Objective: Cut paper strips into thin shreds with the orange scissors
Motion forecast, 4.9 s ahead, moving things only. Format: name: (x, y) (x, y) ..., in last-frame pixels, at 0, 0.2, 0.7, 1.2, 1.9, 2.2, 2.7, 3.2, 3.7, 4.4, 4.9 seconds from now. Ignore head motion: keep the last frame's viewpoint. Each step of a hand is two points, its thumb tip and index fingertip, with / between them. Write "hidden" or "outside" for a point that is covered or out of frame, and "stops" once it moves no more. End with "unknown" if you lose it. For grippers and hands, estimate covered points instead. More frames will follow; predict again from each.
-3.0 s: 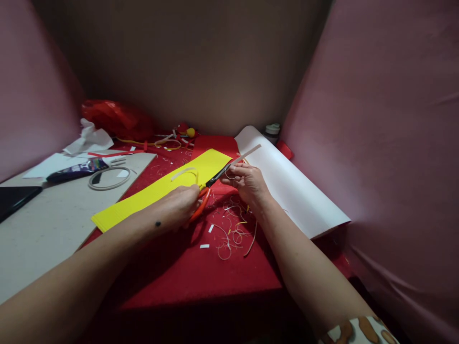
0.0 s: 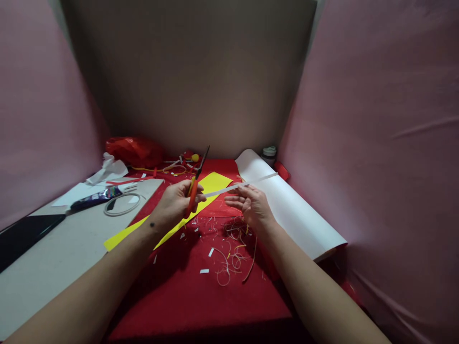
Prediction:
orange-handled scissors: (196, 181) (198, 181) (188, 177) (192, 179) (205, 208) (205, 208) (205, 208) (198, 187) (186, 185) (191, 180) (197, 182)
white and yellow paper strip: (231, 188) (231, 192) (228, 190) (228, 193) (236, 193) (236, 194) (236, 194) (236, 194) (233, 195) (218, 209) (215, 218)
left hand: (209, 198)/(201, 191) (209, 201)/(202, 193) (199, 196)/(193, 188) (200, 198)/(196, 192) (196, 218)/(191, 220) (199, 218)/(193, 220) (197, 216)/(191, 220) (203, 206)/(200, 206) (205, 193)/(204, 194) (208, 200)/(202, 194) (212, 203)/(204, 198)
right hand: (240, 186)/(238, 186) (234, 189)/(229, 191) (241, 187)/(232, 192) (232, 193)/(229, 195) (229, 197)/(228, 199) (228, 197)/(227, 200) (229, 198)/(228, 201) (232, 197)/(230, 199) (226, 198)/(219, 198) (219, 203)/(218, 211) (211, 205)/(213, 211)

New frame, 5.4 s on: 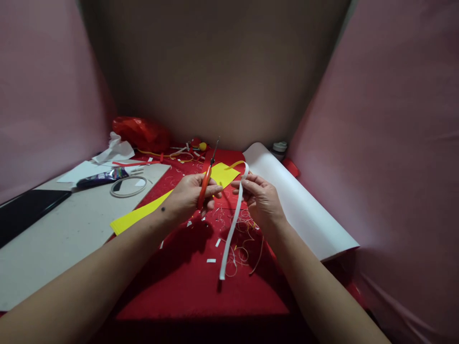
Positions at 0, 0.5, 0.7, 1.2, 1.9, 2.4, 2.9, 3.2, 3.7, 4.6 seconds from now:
orange-handled scissors: (209, 169) (222, 186) (217, 179) (219, 194) (220, 200) stops
white and yellow paper strip: (242, 186) (241, 185) (241, 185) (245, 182) (249, 182) stops
left hand: (224, 187)/(219, 193) (223, 208)/(217, 203) (212, 196)/(210, 197) (219, 205)/(208, 214) (220, 206)/(210, 212) (216, 211)/(209, 212) (217, 210)/(210, 214) (213, 215)/(208, 214) stops
right hand: (241, 181)/(243, 179) (242, 182)/(244, 185) (243, 182)/(246, 185) (251, 180)/(252, 183) (249, 181)/(252, 185) (251, 181)/(252, 183) (251, 182)/(253, 183) (248, 182)/(249, 186) (248, 182)/(250, 185) (245, 185)/(245, 187)

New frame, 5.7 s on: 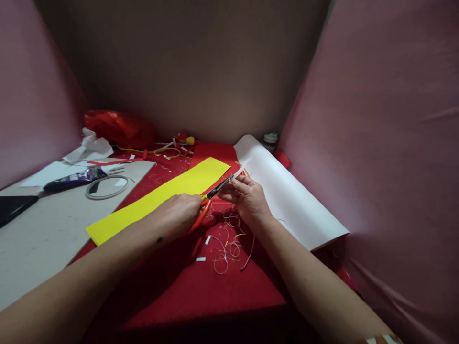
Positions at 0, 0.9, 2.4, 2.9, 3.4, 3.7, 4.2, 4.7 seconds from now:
orange-handled scissors: (207, 198) (207, 199) hidden (199, 189) (194, 182) (194, 182) (196, 183) (200, 190)
white and yellow paper strip: (235, 176) (235, 177) (227, 182) (227, 183) (221, 187) (221, 187) (215, 194) (223, 189)
right hand: (232, 179)/(233, 181) (232, 180)/(234, 181) (249, 170)/(252, 171) (251, 171)/(254, 171) (253, 172)/(255, 172) (253, 170)/(255, 172) (218, 194)/(218, 195) (223, 189)/(227, 193)

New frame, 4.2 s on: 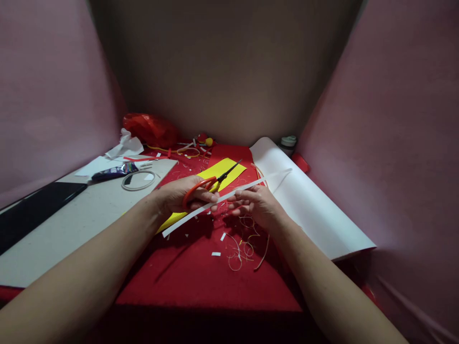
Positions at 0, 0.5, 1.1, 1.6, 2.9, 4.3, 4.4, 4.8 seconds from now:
orange-handled scissors: (217, 181) (219, 188) (222, 196) (222, 196) (225, 195) (222, 182) (224, 185) (222, 181)
white and yellow paper strip: (233, 193) (241, 189) (248, 182) (249, 182) (249, 183) (240, 178) (241, 182) (251, 179)
right hand: (236, 193)/(236, 194) (241, 189)/(244, 192) (246, 185)/(245, 186) (246, 185)/(246, 187) (244, 188)/(245, 189) (242, 187)/(240, 187) stops

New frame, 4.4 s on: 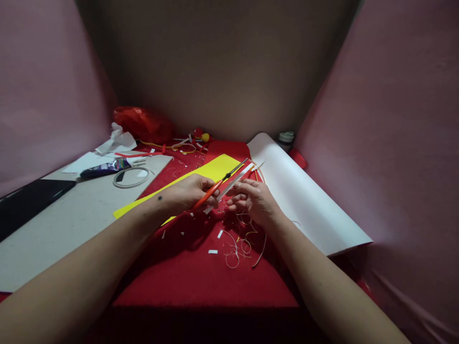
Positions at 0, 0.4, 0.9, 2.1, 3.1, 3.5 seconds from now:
orange-handled scissors: (220, 182) (218, 177) (212, 169) (202, 163) (175, 173) (179, 177)
white and yellow paper strip: (238, 178) (249, 175) (282, 142) (271, 119) (251, 173) hidden
left hand: (219, 207)/(217, 200) (222, 197)/(212, 200) (217, 188)/(212, 192) (209, 180)/(206, 183) (173, 192)/(173, 187) (180, 195)/(175, 188)
right hand: (235, 186)/(233, 186) (237, 186)/(236, 185) (268, 168)/(269, 153) (282, 146)/(273, 128) (196, 218)/(195, 216) (190, 219)/(185, 217)

